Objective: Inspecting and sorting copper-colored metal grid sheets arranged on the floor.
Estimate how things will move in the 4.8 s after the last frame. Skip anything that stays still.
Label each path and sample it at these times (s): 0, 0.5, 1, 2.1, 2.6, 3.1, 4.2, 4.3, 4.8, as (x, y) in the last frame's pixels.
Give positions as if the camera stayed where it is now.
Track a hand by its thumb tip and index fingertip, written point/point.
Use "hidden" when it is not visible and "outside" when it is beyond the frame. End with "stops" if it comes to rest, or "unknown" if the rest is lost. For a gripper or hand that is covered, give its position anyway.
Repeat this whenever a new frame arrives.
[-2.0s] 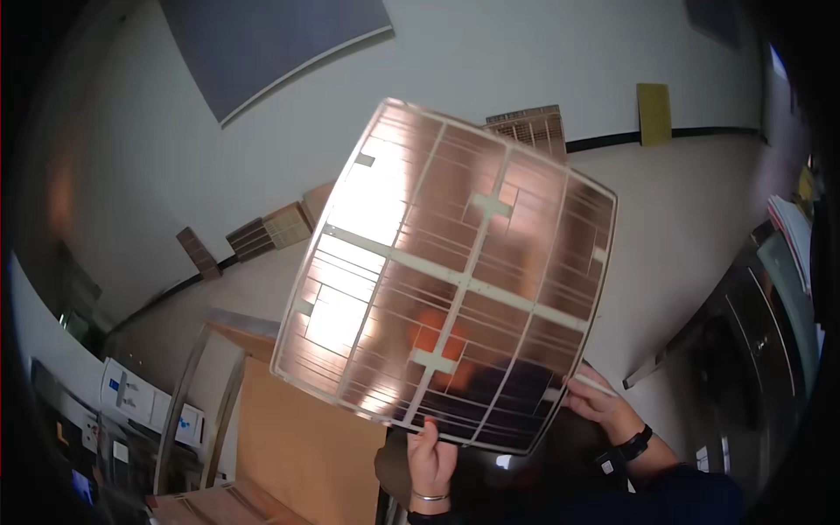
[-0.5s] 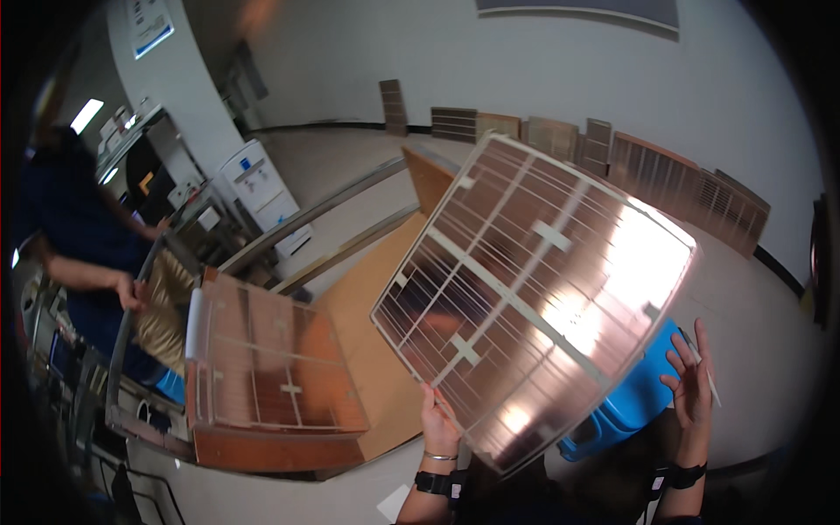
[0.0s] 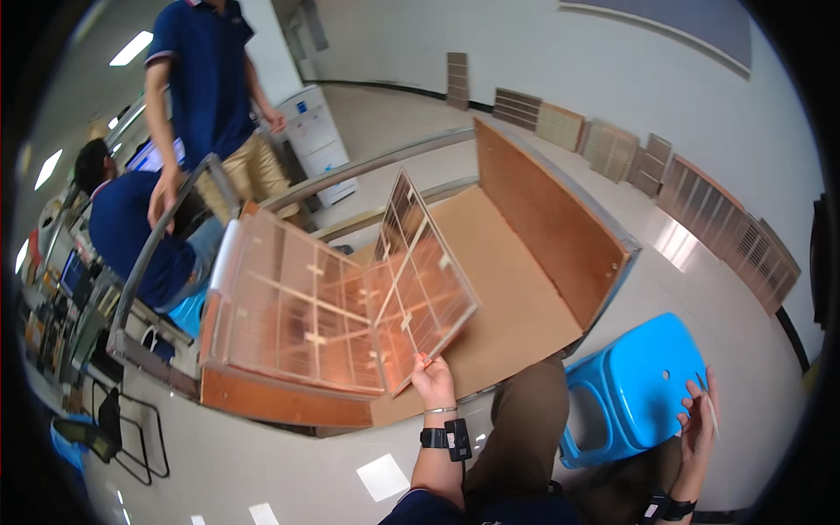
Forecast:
large copper grid panel: (417, 282) (283, 302) (380, 243) stops
white pen-shaped tool: (713, 413) (704, 418) (668, 453) (734, 484) hidden hidden hidden hidden hidden
left hand: (416, 355)/(415, 356) (312, 388)/(321, 355) (566, 362)/(572, 351) (627, 327)/(635, 320) (641, 333)/(647, 328) (637, 336)/(641, 332) (638, 339)/(640, 337) stops
right hand: (710, 392)/(711, 370) (699, 396)/(700, 377) (662, 434)/(664, 419) (724, 476)/(740, 463) unknown

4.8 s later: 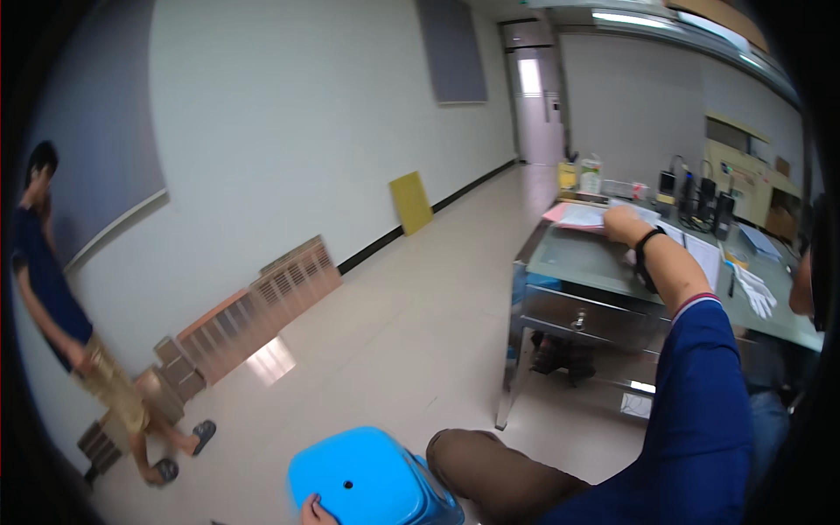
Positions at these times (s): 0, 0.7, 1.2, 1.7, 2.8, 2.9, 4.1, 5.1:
stack of pink and white papers: (584, 217) (616, 160) (486, 135) (277, 274) (156, 362) stops
blue plastic stool: (365, 483) (365, 483) (365, 483) (365, 483) (365, 483) (365, 483) (366, 482) (402, 378)
left hand: (316, 505)/(315, 497) (315, 501)/(315, 494) (317, 499)/(317, 492) (321, 501)/(320, 493) (327, 499)/(313, 487) (328, 499)/(313, 487) (311, 501)/(298, 494) (348, 466)/(342, 454)
right hand: (614, 235)/(614, 229) (650, 141)/(650, 126) (523, 90)/(524, 74) (296, 209)/(295, 210) (249, 356)/(229, 339) (252, 360)/(232, 344) (381, 432)/(373, 414) (425, 345)/(415, 335)

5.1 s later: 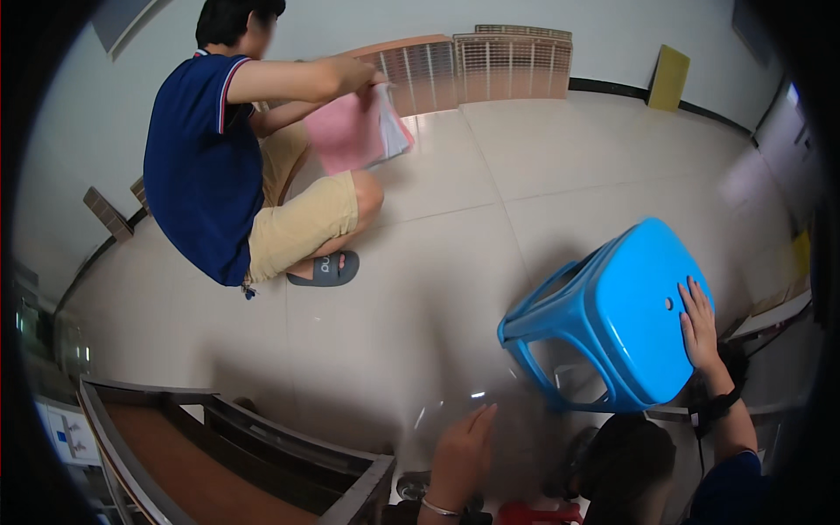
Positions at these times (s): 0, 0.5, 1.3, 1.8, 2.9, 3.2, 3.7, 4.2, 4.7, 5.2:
blue plastic stool: (623, 319) (621, 320) (581, 289) (581, 289) (581, 289) (581, 289) (581, 289) (581, 289) hidden hidden
left hand: (491, 432)/(495, 409) (505, 521)/(503, 513) outside outside/(412, 511) (168, 390)/(186, 392) (110, 337)/(126, 343) (96, 329)/(110, 337) (93, 273)/(102, 278) (109, 253)/(112, 258) (177, 197)/(184, 195)
right hand: (685, 316)/(683, 288) (673, 380)/(668, 350) (652, 470)/(643, 452) (550, 434)/(505, 411) (241, 257)/(268, 276) (182, 253)/(201, 268) (121, 235)/(130, 241) (113, 245)/(127, 246) (134, 232)/(131, 240) (220, 162)/(226, 161)

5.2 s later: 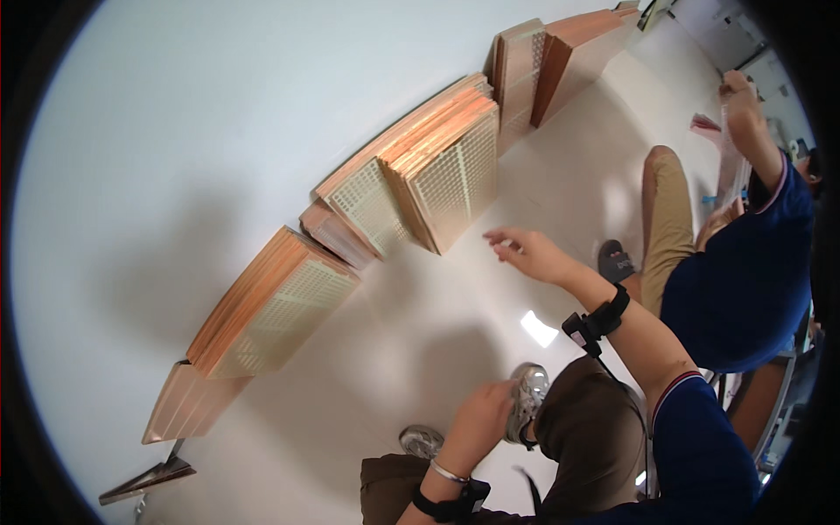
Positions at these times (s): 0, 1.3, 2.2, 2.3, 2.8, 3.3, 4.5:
stack of small copper grid sheets: (444, 177) (443, 168) (432, 149) (435, 148) (437, 153) (435, 156) (443, 173)
left hand: (510, 398)/(513, 380) (445, 371)/(449, 353) (375, 471)/(371, 453) (366, 481)/(362, 463) (364, 484)/(364, 469) (346, 500)/(340, 482) (416, 289)/(419, 277)
right hand: (495, 254)/(487, 242) (482, 127)/(515, 107) (462, 99)/(468, 99) (465, 98)/(464, 98) (472, 101)/(473, 103) (481, 98)/(471, 101) (532, 114)/(497, 124)

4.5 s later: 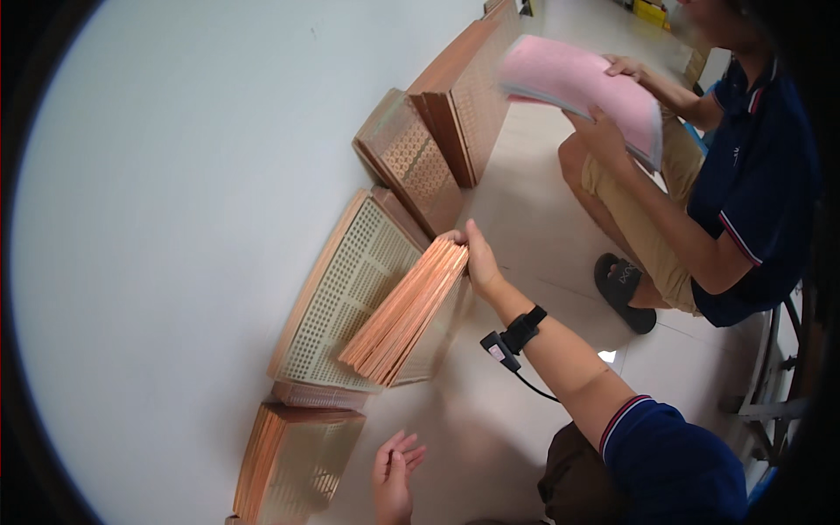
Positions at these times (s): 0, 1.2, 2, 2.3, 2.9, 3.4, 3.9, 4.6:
stack of small copper grid sheets: (407, 312) (415, 319) (427, 324) (422, 318) (395, 304) (381, 305) (386, 298) (385, 305)
left hand: (397, 453)/(403, 436) (394, 384)/(354, 372) (385, 379)/(366, 370) (401, 381)/(378, 374) (364, 363)/(354, 355) (351, 358)/(345, 349) (359, 356)/(349, 347) (370, 355)/(353, 346)
right hand: (470, 219)/(438, 244) (474, 227)/(434, 252) (480, 224)/(445, 246) (466, 210)/(434, 233) (458, 226)/(456, 220) (480, 399)/(460, 382) (491, 406)/(473, 397) (494, 411)/(476, 403)

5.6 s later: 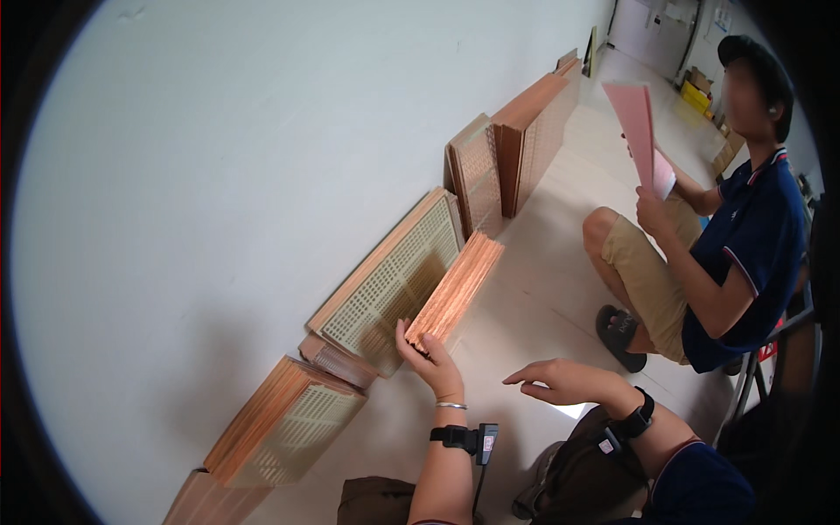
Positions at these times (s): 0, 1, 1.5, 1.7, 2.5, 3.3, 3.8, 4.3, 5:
stack of small copper grid sheets: (454, 293) (457, 290) (457, 296) (461, 293) (457, 297) (463, 298) (466, 300) (463, 302) (471, 298)
left hand: (425, 334)/(401, 324) (419, 337)/(398, 323) (425, 340)/(399, 328) (424, 342)/(403, 327) (416, 342)/(408, 329) (425, 346)/(415, 332) stops
right hand: (527, 391)/(510, 383) (529, 399)/(513, 390) (528, 382)/(511, 360) (502, 360)/(495, 320) (470, 326)/(491, 302) (477, 310)/(490, 296) (475, 311)/(494, 294) (477, 309)/(505, 275) (522, 220)/(497, 225)

